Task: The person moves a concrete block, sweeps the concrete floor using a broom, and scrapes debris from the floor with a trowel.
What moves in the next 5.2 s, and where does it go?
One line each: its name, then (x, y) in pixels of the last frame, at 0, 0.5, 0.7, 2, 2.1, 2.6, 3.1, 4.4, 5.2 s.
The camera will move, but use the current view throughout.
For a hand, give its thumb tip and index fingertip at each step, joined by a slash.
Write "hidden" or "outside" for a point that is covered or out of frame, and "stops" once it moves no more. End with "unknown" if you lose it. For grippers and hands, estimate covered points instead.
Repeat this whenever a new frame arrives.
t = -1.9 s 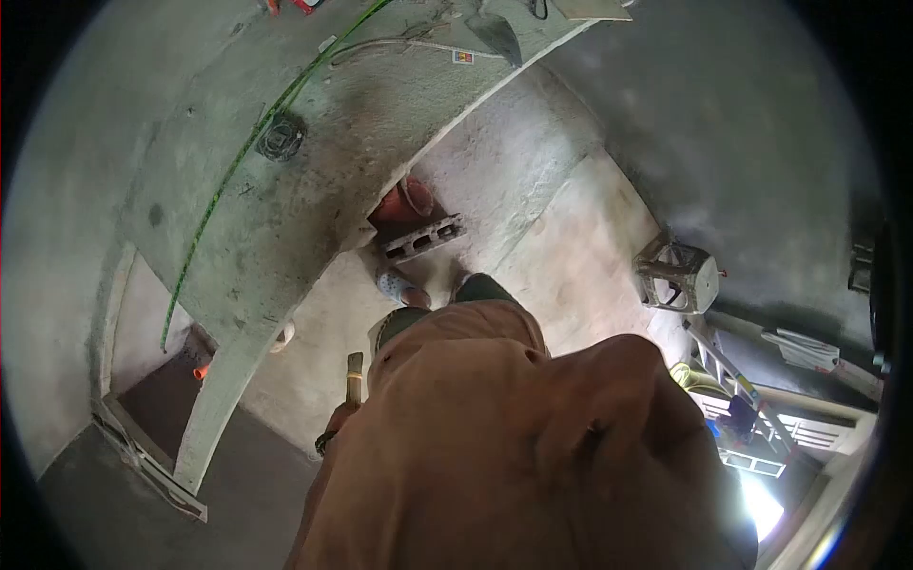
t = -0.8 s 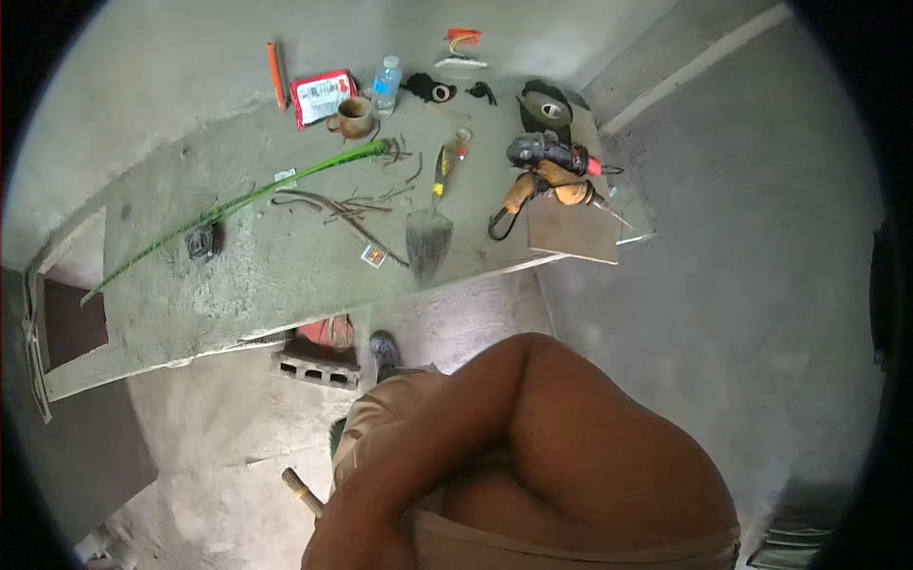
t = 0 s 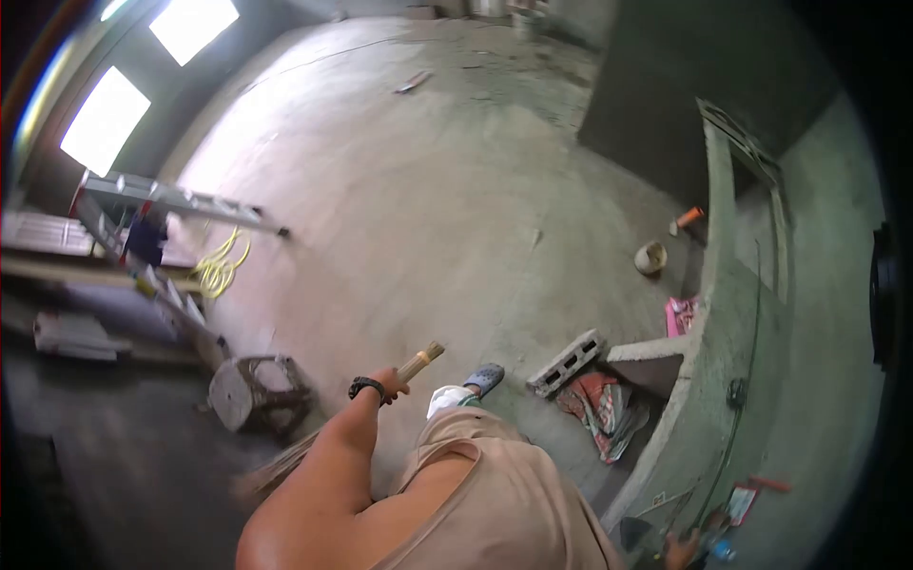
brown stick broom: (307, 446) (421, 455) (404, 476) (282, 446) (271, 439) (211, 300) (240, 237) (297, 241) (303, 241)
pointed steel trowel with yellow and black handle: (645, 543) (640, 523) (643, 521) (510, 364) (497, 323) (385, 180) (360, 249) (349, 245) (341, 268)
left hand: (407, 392)/(400, 386) (427, 480)/(420, 475) (411, 500)/(404, 496) (302, 447)/(297, 447) (290, 435)/(285, 433) (219, 301)/(213, 297) (243, 228)/(242, 232) (302, 227)/(299, 226) (309, 226)/(304, 223)
right hand: (682, 528)/(692, 526) (655, 544)/(660, 543) (657, 552)/(662, 550) (500, 378)/(506, 385) (488, 333)/(494, 340) (377, 183)/(387, 188) (351, 234)/(362, 235) (344, 245)/(352, 245) (338, 260)/(345, 260)

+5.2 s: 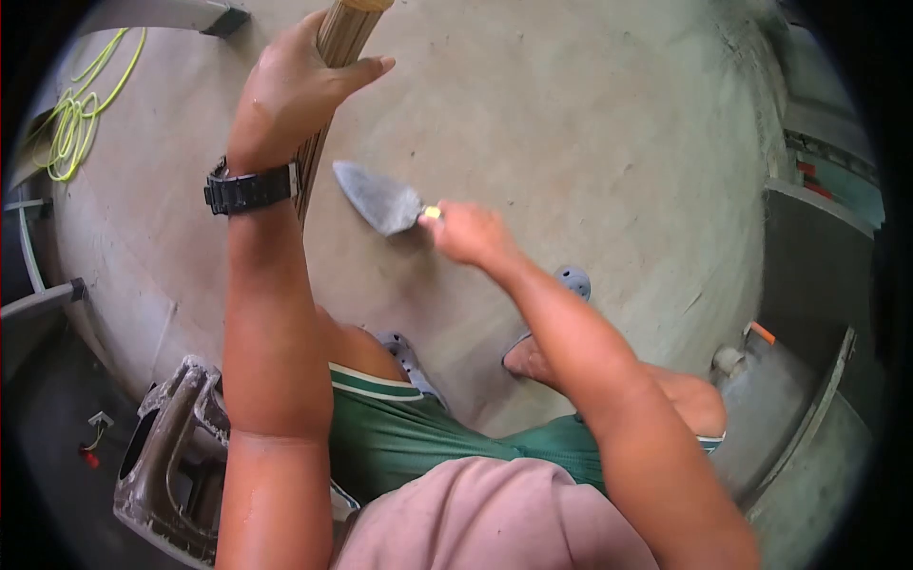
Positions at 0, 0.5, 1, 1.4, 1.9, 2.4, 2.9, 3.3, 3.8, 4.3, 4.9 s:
brown stick broom: (314, 135) (289, 159) (308, 146) (310, 148) (378, 130) (416, 131) (417, 128) (410, 128) (436, 129) (439, 138) (424, 187)
pointed steel trowel with yellow and black handle: (394, 205) (449, 95) (466, 129) (465, 121) (463, 273) (521, 237) (546, 230) (568, 212) (591, 247) (610, 267) (604, 256)
left hand: (384, 62)/(352, 29) (367, 56)/(334, 26) (392, 60)/(359, 30) (389, 58)/(360, 24) (471, 71)/(441, 37) (512, 80)/(486, 45) (514, 83)/(484, 49) (503, 81)/(475, 47) (513, 96)/(485, 61) (496, 113)/(477, 82) (457, 178)/(443, 107)
right hand: (425, 226)/(443, 224) (450, 126)/(467, 142) (466, 157)/(479, 178) (477, 141)/(484, 165) (501, 286)/(513, 281) (539, 263)/(548, 263) (568, 258)/(576, 265) (582, 242)/(588, 251) (616, 267)/(622, 273) (638, 283)/(642, 285) (626, 274)/(625, 283)

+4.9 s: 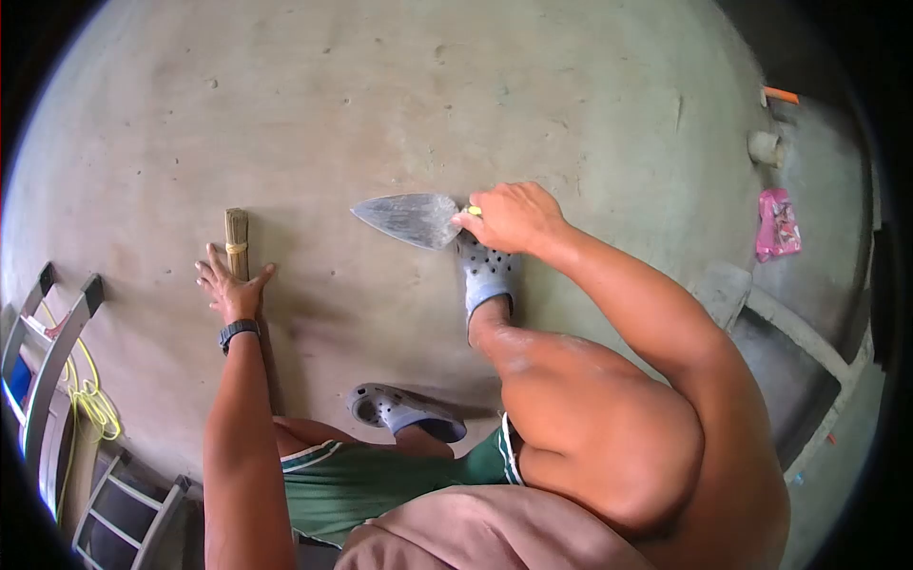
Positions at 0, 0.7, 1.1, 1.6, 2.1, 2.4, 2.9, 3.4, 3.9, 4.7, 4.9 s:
pointed steel trowel with yellow and black handle: (425, 219) (450, 200) (463, 200) (474, 217) (538, 167) (512, 197) (513, 189) (521, 183) (538, 164) (549, 126) (518, 150)
right hand: (466, 216)/(492, 215) (494, 187)/(518, 187) (500, 186)/(523, 188) (507, 219)/(523, 219) (561, 194)/(577, 203) (546, 212)/(563, 219) (558, 194)/(570, 198) (560, 193)/(579, 203) (565, 190)/(582, 195) (579, 151)/(596, 167) (553, 160)/(568, 170)

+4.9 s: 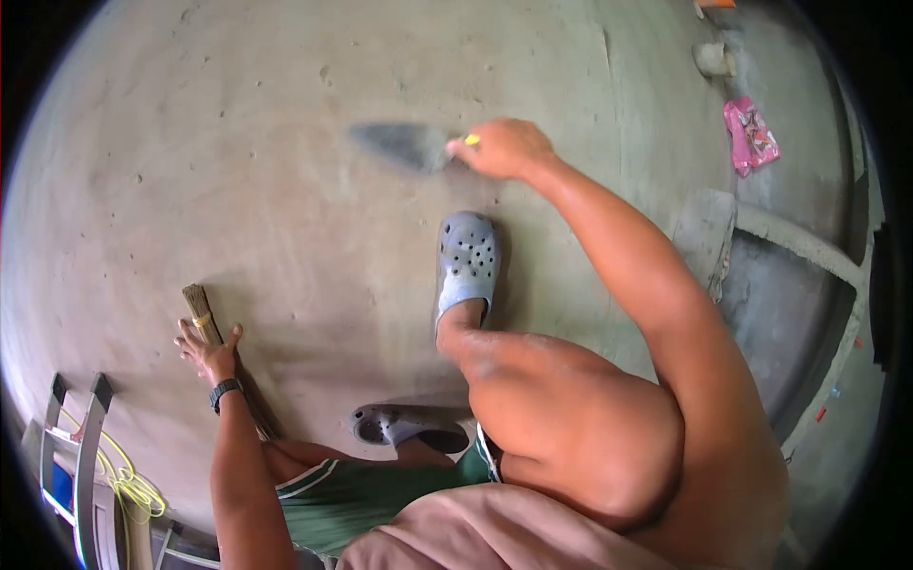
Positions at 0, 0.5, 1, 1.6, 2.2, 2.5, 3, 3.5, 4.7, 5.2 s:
pointed steel trowel with yellow and black handle: (418, 147) (492, 63) (601, 152) (559, 223) (545, 243) (594, 285) (617, 259) (610, 212) (537, 153) (456, 267)
right hand: (454, 146)/(480, 148) (517, 81)/(541, 101) (599, 183)/(595, 199) (543, 240)/(528, 258) (537, 267)/(520, 285) (587, 289)/(569, 297) (608, 259)/(596, 271) (602, 219)/(589, 231) (540, 201)/(536, 216) (495, 281)/(511, 282)

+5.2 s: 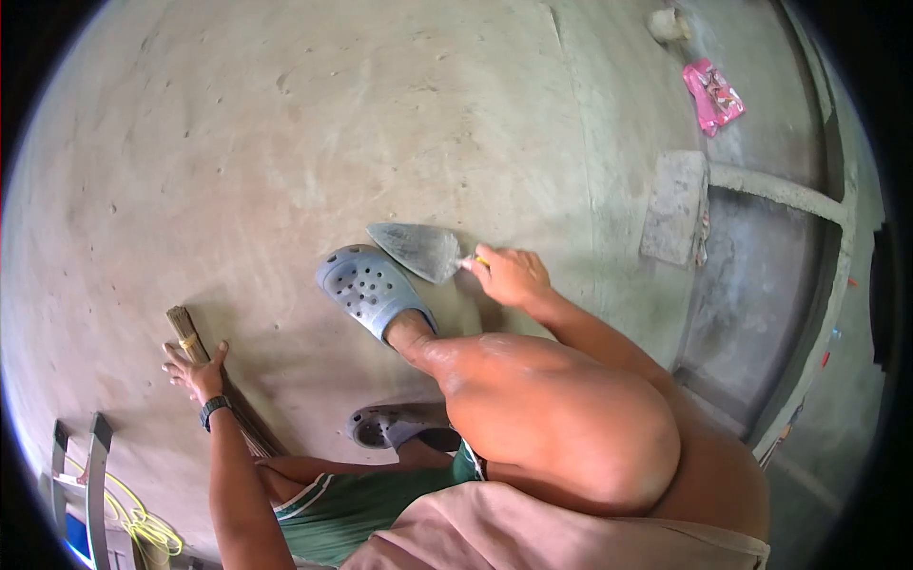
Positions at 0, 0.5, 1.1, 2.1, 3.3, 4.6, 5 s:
brown stick broom: (222, 385) hidden hidden (206, 394) (139, 561) hidden hidden
pointed steel trowel with yellow and black handle: (431, 252) (398, 247) (444, 274) (519, 163) (557, 216) (492, 195) (450, 160)
right hand: (472, 260)/(489, 260) (439, 245)/(460, 249) (488, 270)/(506, 271) (545, 198)/(548, 217) (549, 228)/(536, 246) (473, 201)/(451, 218) (408, 174)/(419, 188)

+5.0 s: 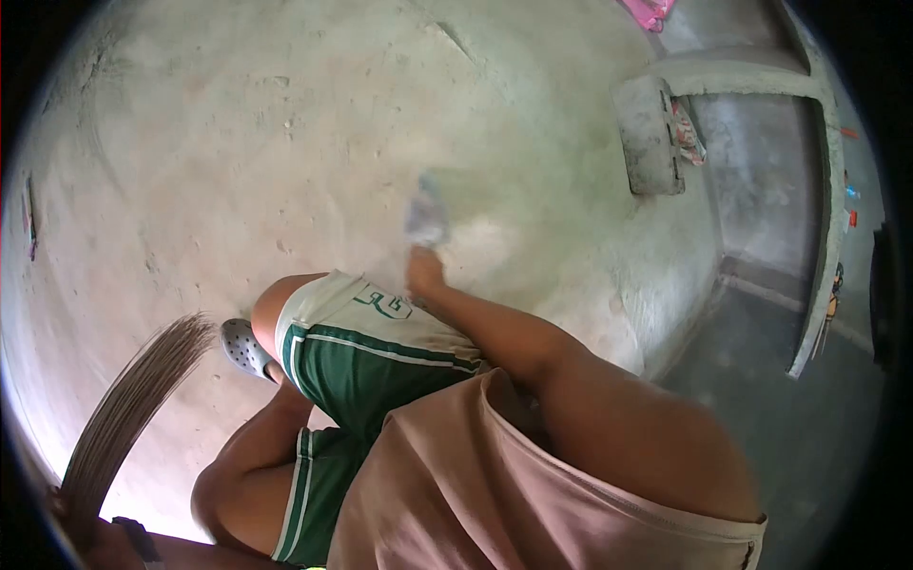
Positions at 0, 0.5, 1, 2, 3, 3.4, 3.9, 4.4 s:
brown stick broom: (117, 416) (129, 449) (141, 467) (135, 461) (146, 481) (136, 437) (127, 421) (111, 289)
pointed steel trowel with yellow and black handle: (425, 219) (432, 205) (536, 190) (406, 141) (464, 146) (406, 133) (450, 120) (418, 139)
right hand: (400, 249)/(414, 249) (410, 236)/(413, 237) (516, 195)/(506, 197) (400, 168)/(402, 183) (455, 163)/(453, 182) (418, 151)/(434, 166) (442, 148)/(440, 157) (422, 158)/(439, 174)

